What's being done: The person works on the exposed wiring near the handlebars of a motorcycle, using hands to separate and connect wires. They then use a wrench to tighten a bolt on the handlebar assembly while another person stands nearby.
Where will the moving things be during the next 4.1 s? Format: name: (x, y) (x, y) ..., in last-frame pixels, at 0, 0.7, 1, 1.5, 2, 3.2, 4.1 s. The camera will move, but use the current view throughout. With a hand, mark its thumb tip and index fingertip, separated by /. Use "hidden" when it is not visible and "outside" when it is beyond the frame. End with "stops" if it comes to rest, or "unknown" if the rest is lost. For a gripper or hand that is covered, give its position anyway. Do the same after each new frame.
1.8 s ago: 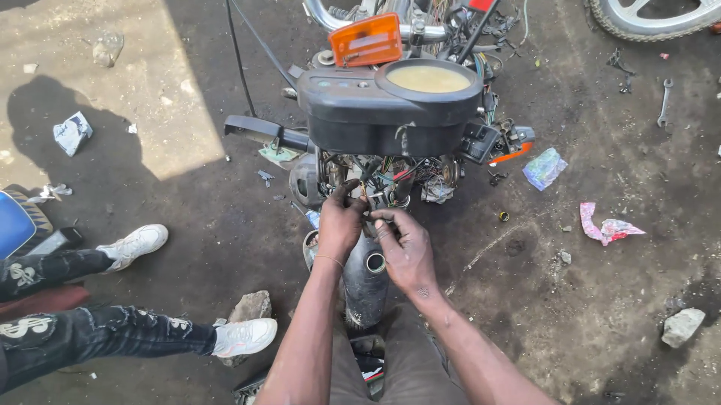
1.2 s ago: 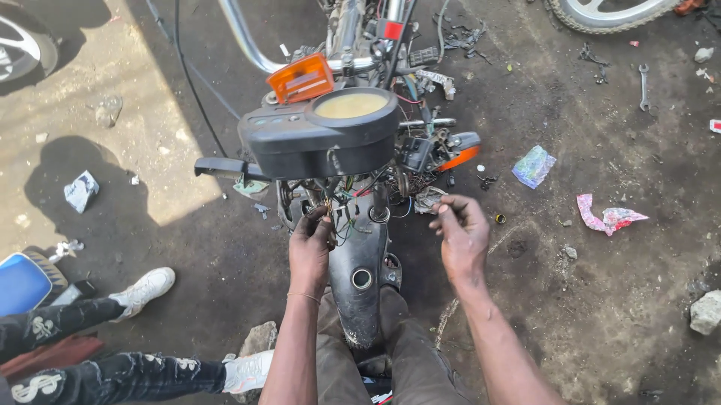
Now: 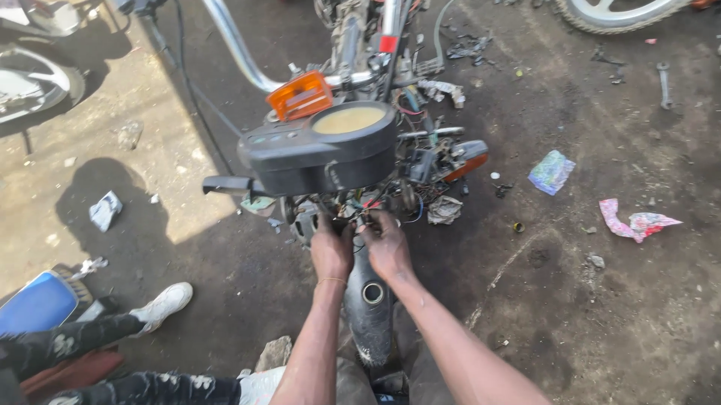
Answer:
left hand: (352, 226)/(339, 223) (350, 233)/(345, 225) (352, 232)/(348, 230) (359, 230)/(356, 228) (352, 233)/(357, 224) (352, 232)/(352, 227) (350, 233)/(349, 231)
right hand: (361, 227)/(363, 217) (363, 228)/(363, 230) (364, 226)/(362, 232) (366, 227)/(366, 227) (368, 230)/(369, 229) (376, 228)/(375, 231) (368, 241)/(372, 232)

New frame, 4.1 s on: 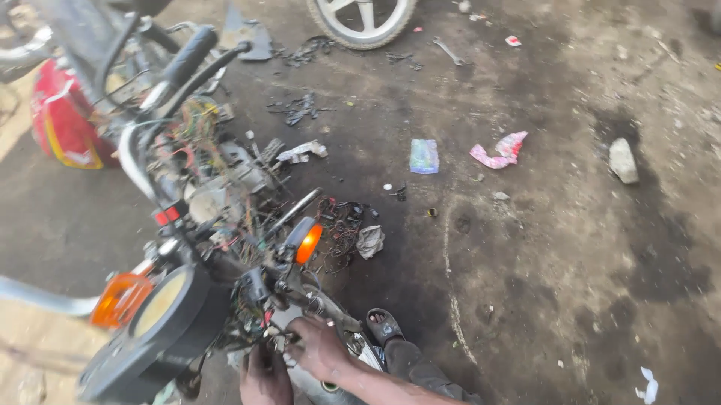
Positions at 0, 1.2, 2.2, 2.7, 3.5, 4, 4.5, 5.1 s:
bundle of coloured motorcycle wires: (264, 328) (256, 331) (251, 353) (234, 357) (248, 348) (243, 366) (249, 367) (251, 372)
round black headlight housing: (242, 356) (242, 356) (242, 356) (242, 356) (242, 356) (237, 367) (251, 372) (260, 402)
left hand: (272, 348)/(270, 346) (269, 349)/(260, 338) (255, 343)/(259, 327) (239, 354)/(249, 360) (237, 357)/(246, 352) (222, 392)/(228, 367) (265, 376)/(264, 358) (252, 404)/(253, 377)
right hand: (285, 347)/(287, 335) (393, 349)/(396, 353) (269, 380)/(274, 374) (239, 352)/(243, 335) (264, 338)/(262, 336) (257, 395)/(258, 380) (255, 400)/(254, 395) (270, 391)/(268, 380)

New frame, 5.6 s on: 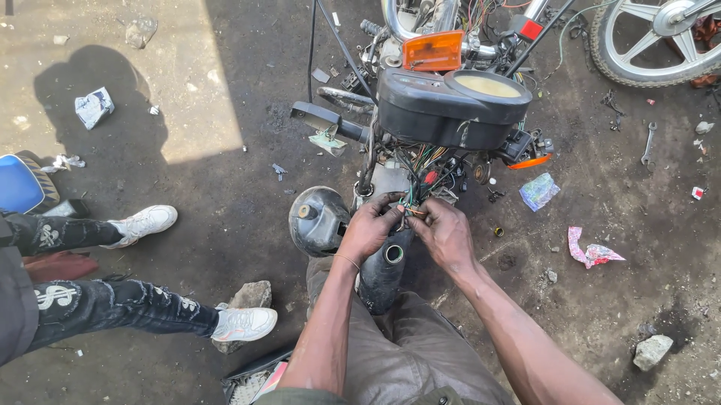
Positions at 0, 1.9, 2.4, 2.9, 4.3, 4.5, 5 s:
bundle of coloured motorcycle wires: (413, 194) (426, 199) (424, 199) (422, 202) (427, 209) (426, 207) (420, 202)
round black headlight housing: (319, 220) (336, 220) (331, 219) (329, 219) (329, 222) (328, 224) (339, 215)
left hand: (402, 206)/(407, 196) (418, 221)/(424, 210) (418, 223)/(413, 203) (412, 232)/(415, 199) (412, 221)/(411, 200) (412, 220)/(408, 197) (410, 224)/(402, 213)

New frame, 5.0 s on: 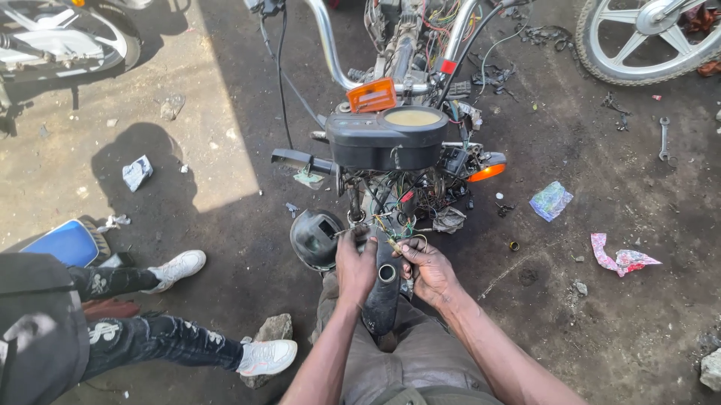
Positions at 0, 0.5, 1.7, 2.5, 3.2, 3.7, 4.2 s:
round black headlight housing: (318, 239) (329, 209) stops
left hand: (375, 240)/(371, 232) (377, 238)/(381, 233) (379, 246)/(382, 240) (396, 240)/(396, 245) (397, 237)/(397, 234) (393, 232)/(394, 236) (394, 236)/(392, 237)
right hand: (400, 248)/(400, 246) (409, 254)/(405, 249) (387, 258)/(385, 247) (397, 250)/(385, 231) (400, 237)/(401, 238) (399, 236)/(401, 239) (398, 241)/(394, 243)

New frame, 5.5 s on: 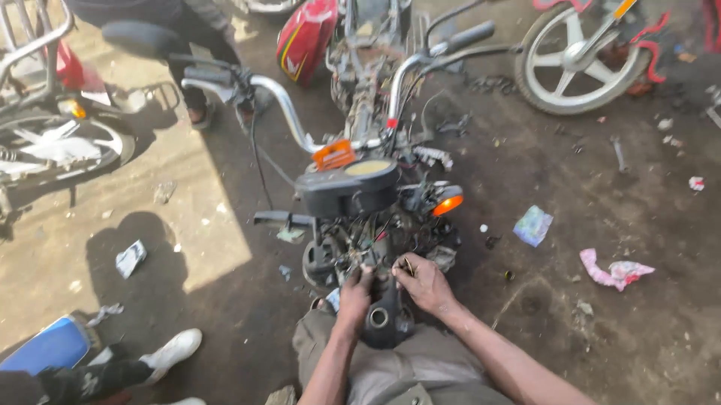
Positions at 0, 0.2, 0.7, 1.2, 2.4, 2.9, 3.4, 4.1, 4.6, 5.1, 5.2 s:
bundle of coloured motorcycle wires: (370, 256) (367, 249) (354, 252) (356, 250) (359, 253) (361, 254) (358, 252) (363, 248) (365, 249) (361, 247) (359, 247)
left hand: (371, 269)/(376, 269) (368, 266)/(370, 265) (363, 275)/(365, 273) (364, 277)/(362, 278) (362, 281)/(361, 280) (362, 279)/(361, 279) (360, 280)/(360, 280) (365, 270)/(367, 278) (363, 270)/(365, 273) stops
right hand: (396, 269)/(396, 274) (401, 255)/(404, 258) (369, 262)/(370, 264) (363, 268)/(364, 266) (371, 275)/(370, 273) (372, 278)/(368, 273) (369, 270)/(365, 267) (378, 264)/(379, 263) (417, 236)/(418, 236) (412, 216)/(411, 214) (413, 209)/(414, 207)

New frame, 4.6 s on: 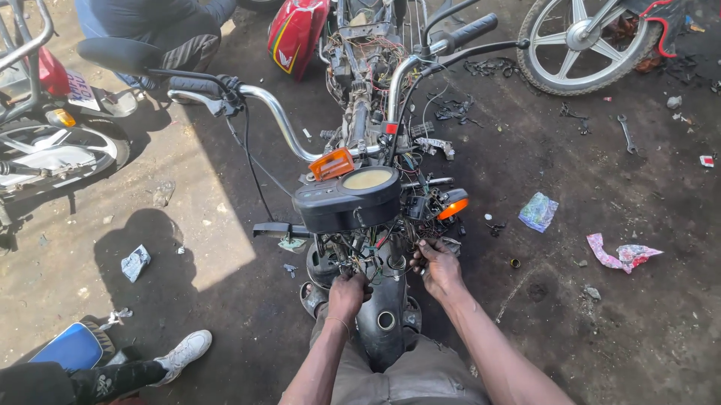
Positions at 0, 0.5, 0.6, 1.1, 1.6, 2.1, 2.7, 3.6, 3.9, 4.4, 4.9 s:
left hand: (366, 281)/(368, 283) (364, 279)/(368, 285) (363, 278)/(367, 283) (359, 277)/(363, 279) (359, 275)/(361, 276) (359, 277)/(362, 279) (367, 285)/(368, 286) (362, 284)/(368, 282) (364, 277)/(368, 279) (359, 284)/(360, 287) (383, 287)/(382, 291)
right hand: (420, 242)/(421, 243) (414, 220)/(413, 218) (415, 213)/(415, 210) (399, 226)/(402, 223) (396, 231)/(400, 221) (397, 228)/(398, 221) (384, 281)/(386, 275) (368, 281)/(367, 281) (378, 275)/(376, 276) (391, 261)/(388, 263) (376, 270)/(381, 277)

